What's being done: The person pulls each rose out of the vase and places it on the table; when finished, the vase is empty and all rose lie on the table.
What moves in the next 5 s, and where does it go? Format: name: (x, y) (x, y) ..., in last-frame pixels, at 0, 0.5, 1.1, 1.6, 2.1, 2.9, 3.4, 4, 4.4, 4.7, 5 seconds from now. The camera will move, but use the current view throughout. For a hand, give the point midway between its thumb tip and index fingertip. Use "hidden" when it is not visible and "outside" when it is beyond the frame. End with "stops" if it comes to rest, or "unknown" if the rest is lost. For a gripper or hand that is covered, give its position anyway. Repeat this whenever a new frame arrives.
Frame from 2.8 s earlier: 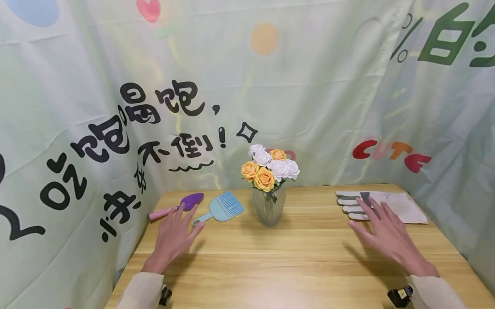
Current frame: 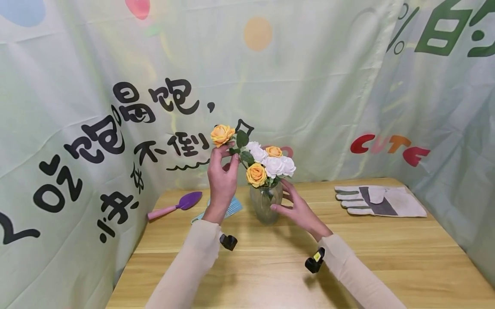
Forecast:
orange rose: (223, 135) (224, 134) (198, 113) (150, 123) (156, 176) (164, 224) stops
left hand: (240, 151) (245, 155) (224, 137) (175, 147) (163, 200) (166, 248) (166, 251) (161, 237) (179, 209) (211, 195) (243, 192)

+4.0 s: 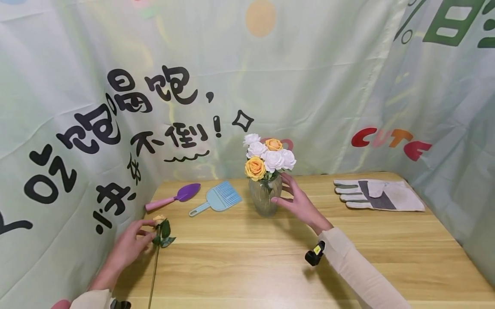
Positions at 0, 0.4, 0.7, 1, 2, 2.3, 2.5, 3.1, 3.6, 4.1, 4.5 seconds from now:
orange rose: (255, 168) (255, 168) (255, 168) (255, 168) (244, 148) (243, 143) (244, 141) (243, 139) (221, 121) (178, 113) (190, 160)
left hand: (158, 230) (177, 202) (210, 188) (241, 185) (256, 163) (254, 159) (257, 160) (260, 161) (243, 142) (206, 141) (201, 188)

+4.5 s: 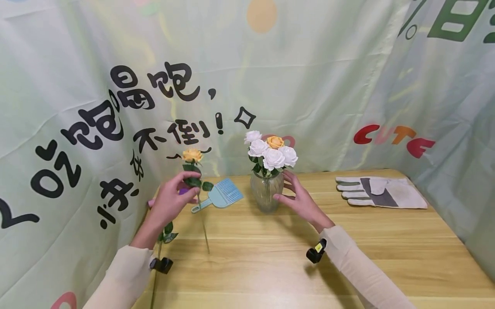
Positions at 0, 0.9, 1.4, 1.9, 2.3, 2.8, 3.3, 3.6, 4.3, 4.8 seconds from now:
orange rose: (192, 157) (199, 216) (198, 217) (192, 219) stops
white rose: (258, 148) (258, 148) (258, 148) (258, 148) (258, 148) (258, 148) (258, 148) (258, 148) (270, 160) (272, 162)
white rose: (289, 156) (289, 156) (289, 156) (289, 156) (289, 156) (289, 156) (289, 156) (290, 157) (304, 169) (307, 172)
ribbed glass vase: (267, 192) (267, 192) (267, 192) (267, 192) (267, 192) (267, 192) (267, 191) (267, 192) (277, 205) (279, 207)
left hand: (203, 184) (204, 239) (204, 242) (194, 226) (216, 191) (252, 176) (260, 178) (261, 179) (271, 192) (273, 194)

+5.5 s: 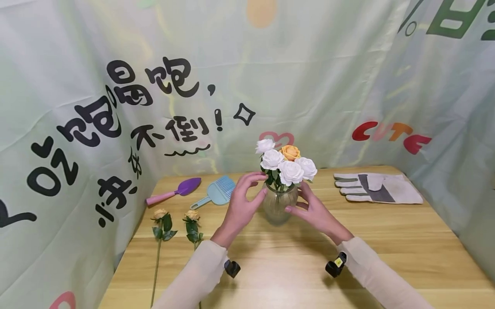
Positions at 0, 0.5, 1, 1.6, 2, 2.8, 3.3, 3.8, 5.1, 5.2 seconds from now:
white rose: (271, 160) (273, 160) (257, 144) (255, 142) (257, 142) (189, 109) (210, 167) (220, 206) (229, 245) (229, 245)
left hand: (272, 184) (280, 179) (273, 165) (275, 168) (276, 168) (223, 139) (223, 191) (229, 229) (235, 210) (242, 202)

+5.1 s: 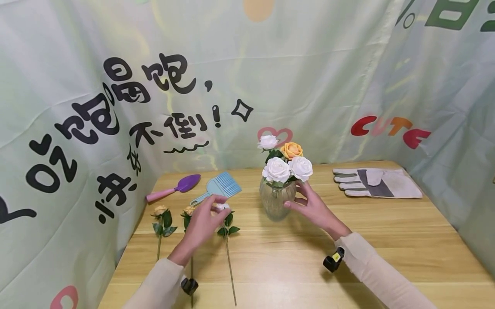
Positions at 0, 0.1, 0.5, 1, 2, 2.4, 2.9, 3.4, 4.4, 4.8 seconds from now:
white rose: (301, 168) (301, 168) (301, 168) (301, 168) (284, 179) (282, 180) (280, 182) (264, 188) (281, 166) (278, 160)
ribbed glass vase: (278, 199) (278, 199) (278, 199) (276, 199) (261, 212) stops
left hand: (234, 206) (240, 198) (266, 183) (274, 187) (256, 200) stops
right hand: (293, 186) (293, 186) (293, 186) (293, 186) (276, 198) (275, 199) (281, 192) (268, 198) (275, 182) (275, 183)

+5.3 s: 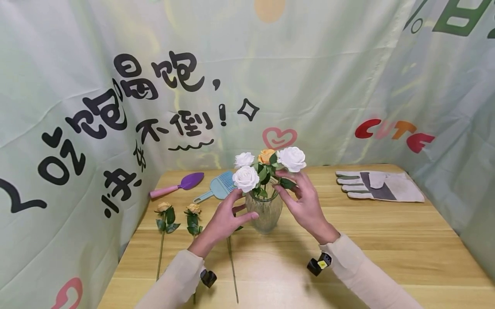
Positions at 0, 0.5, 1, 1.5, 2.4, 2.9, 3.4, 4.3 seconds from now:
white rose: (292, 159) (296, 160) (298, 145) (359, 99) (301, 180) (295, 197) (293, 200) (290, 202)
right hand: (280, 183) (283, 183) (286, 174) (329, 134) (307, 205) (301, 219) (301, 217) (277, 181)

